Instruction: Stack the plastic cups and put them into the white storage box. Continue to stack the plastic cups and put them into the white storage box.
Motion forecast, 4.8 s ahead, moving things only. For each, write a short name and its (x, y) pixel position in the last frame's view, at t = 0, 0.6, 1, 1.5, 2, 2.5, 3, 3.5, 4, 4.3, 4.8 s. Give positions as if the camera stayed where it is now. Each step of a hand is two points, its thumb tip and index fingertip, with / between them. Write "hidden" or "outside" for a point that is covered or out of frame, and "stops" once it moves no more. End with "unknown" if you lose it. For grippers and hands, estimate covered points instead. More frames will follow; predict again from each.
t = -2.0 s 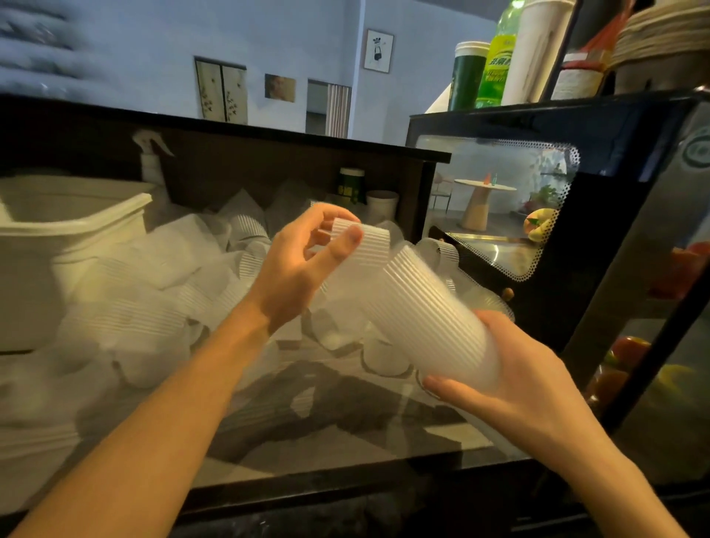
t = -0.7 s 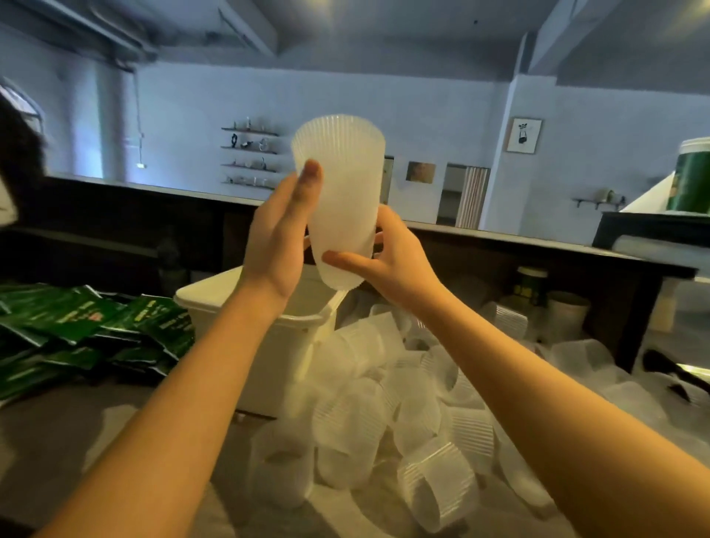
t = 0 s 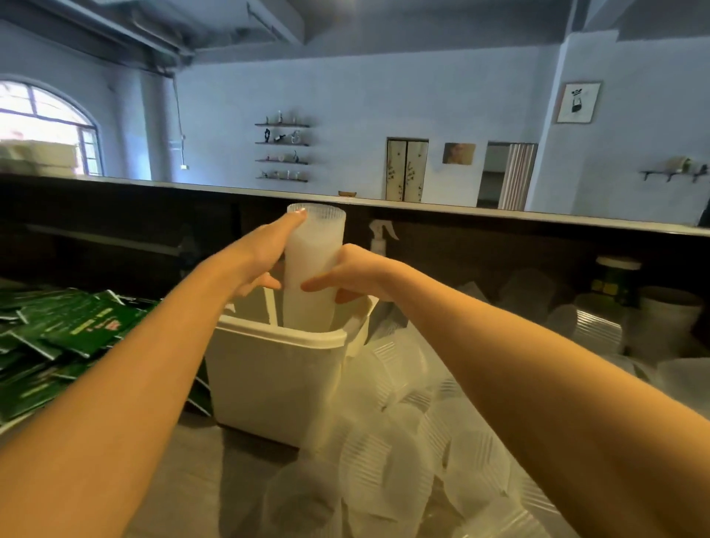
tall stack of translucent plastic cups: (312, 266) (306, 293) (306, 293) (305, 290) (302, 270) stops
ribbed translucent plastic cup: outside outside outside outside outside outside outside (554, 524) (692, 475) outside hidden
left hand: (306, 212)/(306, 226) (301, 252)/(298, 251) (289, 257)/(283, 245) (300, 238)/(304, 236) (379, 261)/(382, 262) (631, 491)/(596, 442) outside/(548, 498) outside/(579, 472) outside/(673, 451) outside/(709, 466) outside
right hand: (304, 287)/(320, 264) (308, 279)/(320, 261) (314, 279)/(321, 267) (323, 267)/(334, 253) (428, 284)/(432, 264) outside/(696, 440) outside outside outside outside outside

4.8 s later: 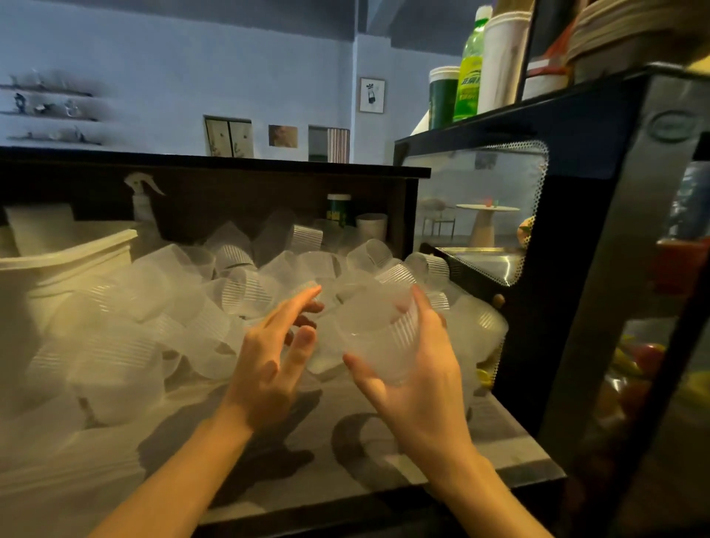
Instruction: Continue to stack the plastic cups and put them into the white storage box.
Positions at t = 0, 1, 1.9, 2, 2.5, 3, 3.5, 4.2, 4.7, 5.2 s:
stack of ribbed plastic cups: (379, 331) (520, 395) (478, 410) (473, 412) (517, 390) (514, 389) (488, 397) (480, 403) (468, 413) (475, 416)
ribbed translucent plastic cup: hidden (431, 363) (454, 366) (456, 379) hidden hidden hidden hidden hidden hidden
ribbed translucent plastic cup: hidden hidden hidden hidden (476, 332) (471, 320) (461, 330) (436, 333) (446, 372) hidden
left hand: (311, 321)/(320, 286) (458, 367)/(430, 308) (453, 374)/(447, 301) (459, 388)/(461, 317) (469, 322)/(469, 280) (481, 335)/(468, 275) (473, 332)/(453, 274) (464, 362)/(436, 298) (476, 370)/(467, 304) (513, 373)/(501, 312)
right hand: (340, 356)/(407, 284) (483, 406)/(533, 351) (445, 429)/(494, 355) (441, 435)/(488, 357) (473, 398)/(534, 354) (475, 397)/(534, 353) (454, 413)/(502, 353) (444, 433)/(491, 356) (440, 443)/(479, 353) (438, 442)/(477, 360)

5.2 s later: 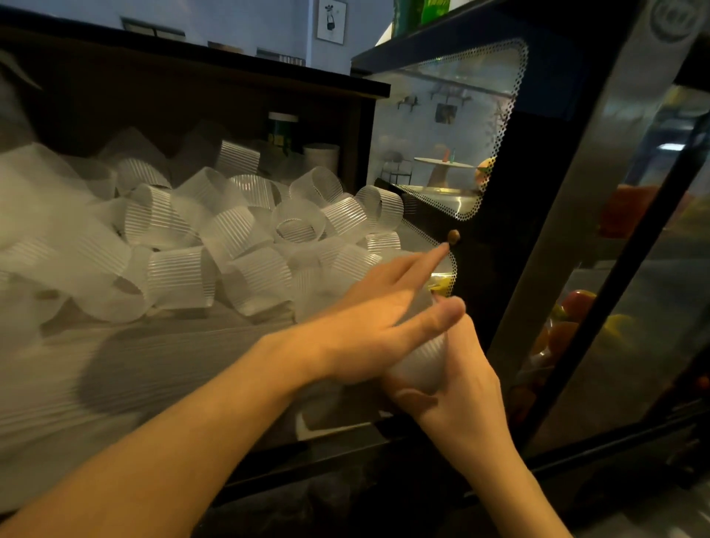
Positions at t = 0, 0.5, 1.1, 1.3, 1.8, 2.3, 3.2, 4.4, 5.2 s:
stack of ribbed plastic cups: (419, 353) (425, 330) (417, 330) (414, 340) (412, 336) (443, 319) (432, 324) (382, 299) (399, 297)
ribbed translucent plastic cup: (316, 286) (300, 276) (371, 259) (386, 280) (396, 304) hidden hidden hidden hidden
ribbed translucent plastic cup: (256, 281) (256, 281) (256, 281) (256, 281) (256, 281) (256, 281) (261, 270) (364, 274) hidden
left hand: (465, 304)/(456, 241) (363, 295)/(307, 269) (380, 261)/(362, 220) (396, 279)/(390, 228) (415, 314)/(410, 260) (367, 272)/(350, 232) (292, 283)/(261, 251) (377, 271)/(360, 243) (335, 287)/(306, 251)
right hand: (378, 382)/(426, 294) (386, 358)/(445, 286) (383, 366)/(435, 289) (375, 380)/(425, 286) (377, 377)/(430, 288) (405, 342)/(462, 292) (396, 347)/(453, 293) (348, 331)/(394, 277) (368, 317)/(413, 281)

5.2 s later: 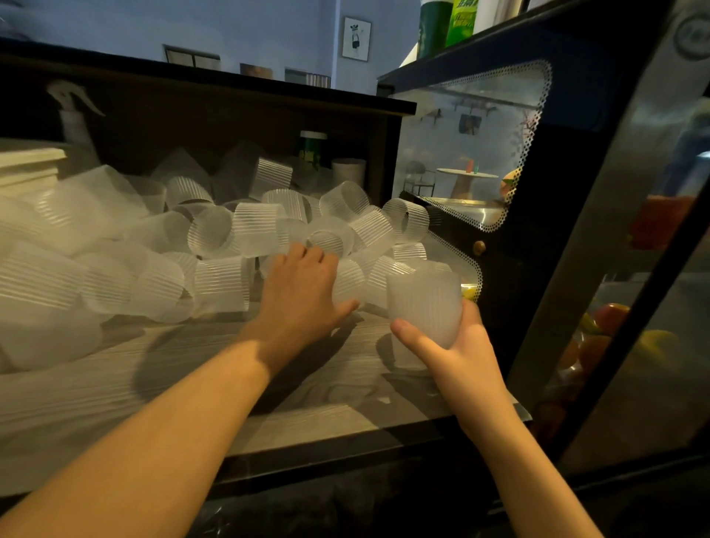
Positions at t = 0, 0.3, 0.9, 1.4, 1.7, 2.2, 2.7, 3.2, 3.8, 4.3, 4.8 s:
stack of ribbed plastic cups: (425, 305) (422, 308) (409, 317) (407, 322) (424, 312) (419, 309) (405, 311) (403, 322) (406, 312) stops
ribbed translucent plastic cup: (291, 270) (327, 261) (381, 267) (398, 283) hidden hidden hidden hidden hidden hidden hidden
ribbed translucent plastic cup: hidden hidden (281, 250) (281, 250) (281, 250) (293, 252) (335, 233) (387, 291) hidden hidden hidden
ribbed translucent plastic cup: hidden hidden hidden hidden (287, 293) (287, 293) (287, 293) (287, 293) (295, 283) (317, 248) (312, 239)
left hand: (363, 295)/(336, 261) (346, 256)/(321, 222) (381, 259)/(368, 227) (392, 261)/(385, 224) (401, 286)/(408, 256) (310, 268)/(305, 205) (337, 215)/(322, 176) (410, 291)/(425, 261) (328, 289)/(285, 232) (343, 269)/(303, 220) (346, 243)/(313, 204)
right hand: (396, 323)/(439, 290) (393, 327)/(435, 290) (380, 334)/(420, 295) (377, 341)/(410, 292) (397, 329)/(425, 283) (392, 321)/(424, 290) (379, 339)/(413, 289) (369, 355)/(398, 292) (381, 338)/(414, 293) (376, 331)/(416, 291) (377, 339)/(417, 292)

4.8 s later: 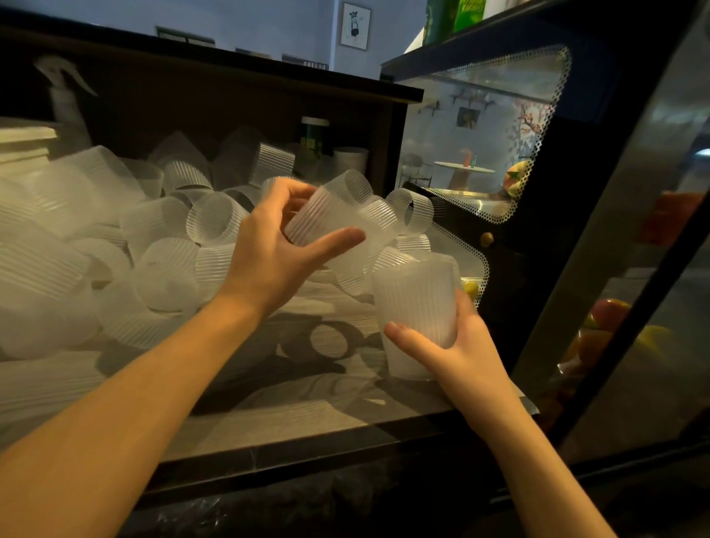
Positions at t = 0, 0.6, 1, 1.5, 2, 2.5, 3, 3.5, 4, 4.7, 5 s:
stack of ribbed plastic cups: (416, 302) (395, 317) (441, 293) (514, 320) (521, 326) (499, 321) (424, 307) (475, 298) (479, 297) (469, 297) (448, 301)
ribbed translucent plastic cup: (325, 225) (373, 262) hidden hidden hidden hidden hidden hidden hidden hidden hidden
ribbed translucent plastic cup: hidden hidden hidden (405, 277) (418, 284) (392, 242) (413, 256) hidden hidden hidden hidden
ribbed translucent plastic cup: hidden hidden hidden hidden hidden hidden hidden (370, 262) (384, 255) (397, 211) (419, 229)
left hand: (360, 230)/(323, 190) (396, 250)/(410, 216) (390, 244)/(394, 221) (443, 251)/(409, 284) (454, 274)/(421, 291) (389, 236)/(388, 233) (418, 263)/(406, 214) (387, 274)/(369, 234) (404, 291)/(410, 231) (377, 189)/(384, 199) (420, 202)/(430, 198)
right hand: (388, 331)/(426, 283) (362, 353)/(407, 278) (405, 315)/(450, 276) (475, 332)/(526, 304) (482, 342)/(535, 309) (465, 343)/(514, 305) (386, 338)/(443, 275) (440, 316)/(496, 284) (444, 314)/(498, 287) (434, 315)/(490, 278) (417, 330)/(470, 268)

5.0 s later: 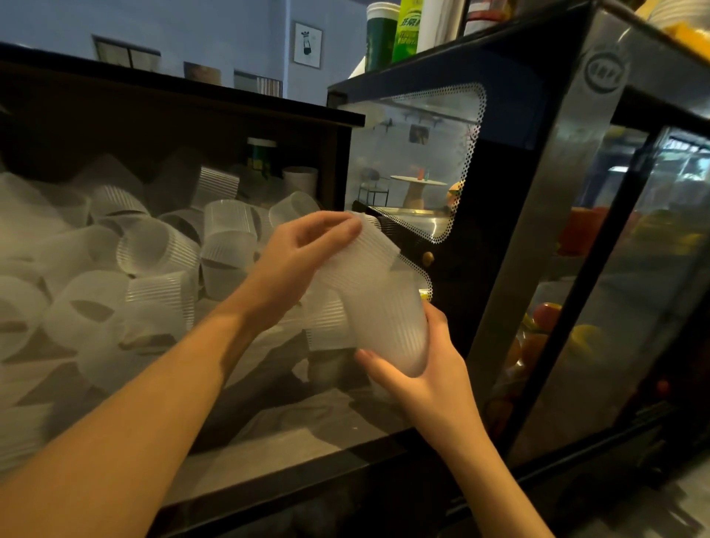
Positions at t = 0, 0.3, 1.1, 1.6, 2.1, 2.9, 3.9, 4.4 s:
stack of ribbed plastic cups: (388, 324) (386, 328) (408, 316) (421, 317) (391, 321) (441, 329) (449, 342) (416, 341)
ribbed translucent plastic cup: (357, 255) (370, 263) hidden hidden hidden hidden hidden hidden
ribbed translucent plastic cup: (330, 319) (330, 319) (330, 319) (331, 262) (373, 251) hidden hidden hidden
ribbed translucent plastic cup: hidden hidden hidden hidden hidden (374, 303) (370, 293) (327, 237)
left hand: (355, 229)/(367, 224) (377, 242)/(383, 219) (361, 244)/(367, 225) (362, 283)/(337, 236) (365, 228)/(364, 205) (386, 258)/(382, 227) (387, 291)/(358, 257) (313, 208)/(328, 205)
right hand: (358, 356)/(409, 290) (355, 363)/(406, 293) (371, 345)/(426, 299) (388, 338)/(435, 305) (366, 355)/(412, 292) (413, 342)/(444, 302) (429, 353)/(455, 312) (407, 334)/(414, 310)

